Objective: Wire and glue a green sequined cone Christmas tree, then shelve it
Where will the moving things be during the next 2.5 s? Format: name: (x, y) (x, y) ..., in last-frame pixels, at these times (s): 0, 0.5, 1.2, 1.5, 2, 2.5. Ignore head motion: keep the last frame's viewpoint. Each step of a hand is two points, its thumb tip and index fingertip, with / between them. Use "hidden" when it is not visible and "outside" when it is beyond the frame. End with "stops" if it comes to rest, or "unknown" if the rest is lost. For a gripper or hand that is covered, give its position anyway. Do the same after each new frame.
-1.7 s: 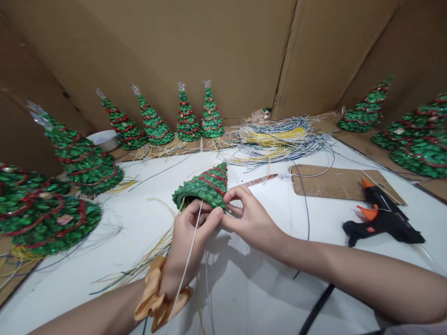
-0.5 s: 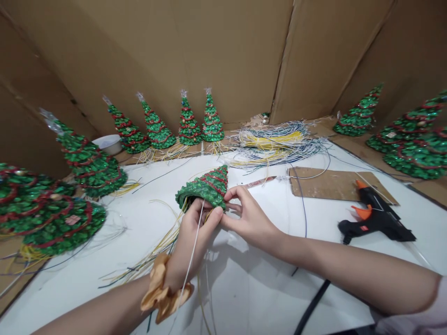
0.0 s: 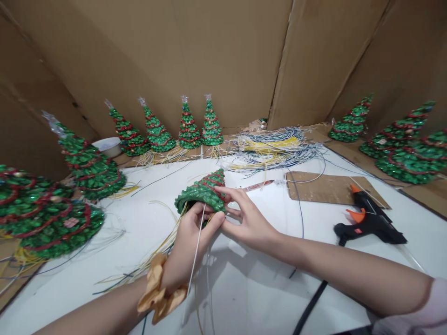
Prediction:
green cone Christmas tree with trailing wires: (205, 192) (204, 194) (218, 195) (226, 193) (226, 192) (223, 195)
left hand: (223, 212)/(219, 215) (224, 218)/(217, 218) (222, 223)/(234, 219) unknown
right hand: (219, 220)/(214, 191) (224, 224)/(221, 205) (234, 226)/(220, 189) (240, 221)/(235, 193) (240, 217)/(241, 194) (238, 216)/(237, 188)

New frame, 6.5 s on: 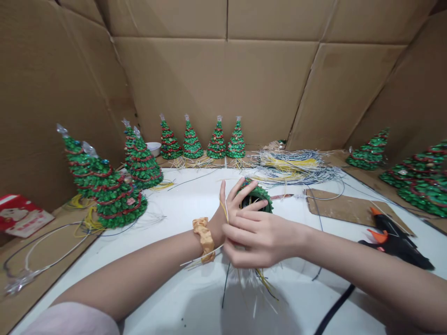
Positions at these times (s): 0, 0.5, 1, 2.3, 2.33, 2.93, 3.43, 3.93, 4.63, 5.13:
black and orange hot glue gun: (396, 239) (396, 239) (396, 239) (396, 239) (396, 239) (391, 226) (430, 230) (372, 204) (350, 209) (378, 208)
left hand: (260, 220)/(269, 205) (256, 215)/(266, 203) (259, 221)/(262, 201) (260, 220)/(261, 192) (260, 220)/(259, 190) (253, 205)/(258, 183) (253, 205)/(258, 184) (252, 203)/(258, 182) stops
right hand: (230, 246)/(227, 248) (248, 248)/(242, 255) (252, 210)/(246, 214) (332, 135)/(335, 135) (326, 142)/(329, 142) (377, 245)/(370, 240) (418, 241)/(424, 251) (369, 222)/(365, 221) (359, 237)/(347, 235) (393, 232)/(376, 237)

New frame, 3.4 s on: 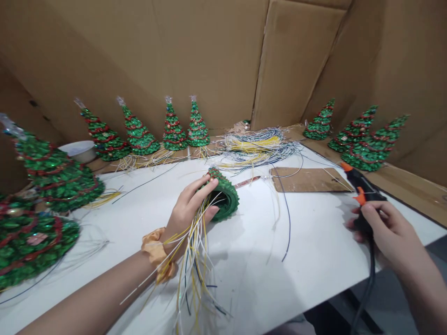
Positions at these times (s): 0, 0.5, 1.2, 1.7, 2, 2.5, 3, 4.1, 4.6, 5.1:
black and orange hot glue gun: (367, 193) (331, 181) (316, 191) (339, 186) (388, 179) (391, 182) (406, 178) (319, 195) (291, 215) (245, 231)
left hand: (215, 208)/(217, 183) (214, 205)/(216, 181) (214, 204)/(217, 180) (214, 204)/(217, 180) (213, 200)/(218, 176) (210, 199)/(213, 172) (212, 199)/(214, 172) (212, 209)/(217, 178) (209, 212)/(216, 181) (210, 215)/(216, 183)
right hand: (359, 205)/(363, 211) (325, 201)/(321, 198) (320, 223)/(309, 218) (347, 212)/(332, 215) (374, 192)/(373, 204) (368, 191)/(369, 203) (382, 194)/(392, 198) (315, 229)/(298, 223) (284, 238)/(283, 236) (263, 240)/(255, 231)

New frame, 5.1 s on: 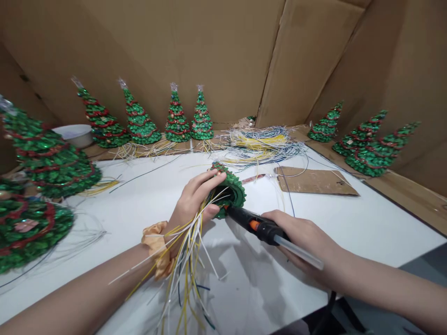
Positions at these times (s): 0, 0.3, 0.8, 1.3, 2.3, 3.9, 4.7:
black and orange hot glue gun: (261, 228) (256, 216) (258, 207) (258, 208) (255, 202) (279, 157) (265, 171)
left hand: (218, 209)/(225, 177) (218, 208)/(225, 176) (219, 209)/(226, 177) (219, 208)/(226, 176) (220, 210)/(227, 178) (213, 213)/(204, 222) (221, 212)/(220, 206)
right hand: (270, 238)/(261, 229) (260, 230)/(265, 226) (258, 221)/(268, 227) (259, 223)/(272, 230) (255, 218)/(270, 224) (264, 173)/(264, 184) (254, 182)/(253, 181)

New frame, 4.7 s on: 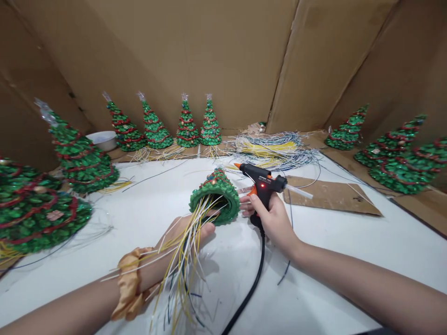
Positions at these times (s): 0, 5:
black and orange hot glue gun: (263, 182) (258, 195)
left hand: (213, 222)/(217, 214) (208, 226)/(206, 237)
right hand: (249, 193)/(251, 192) (242, 213)/(238, 202)

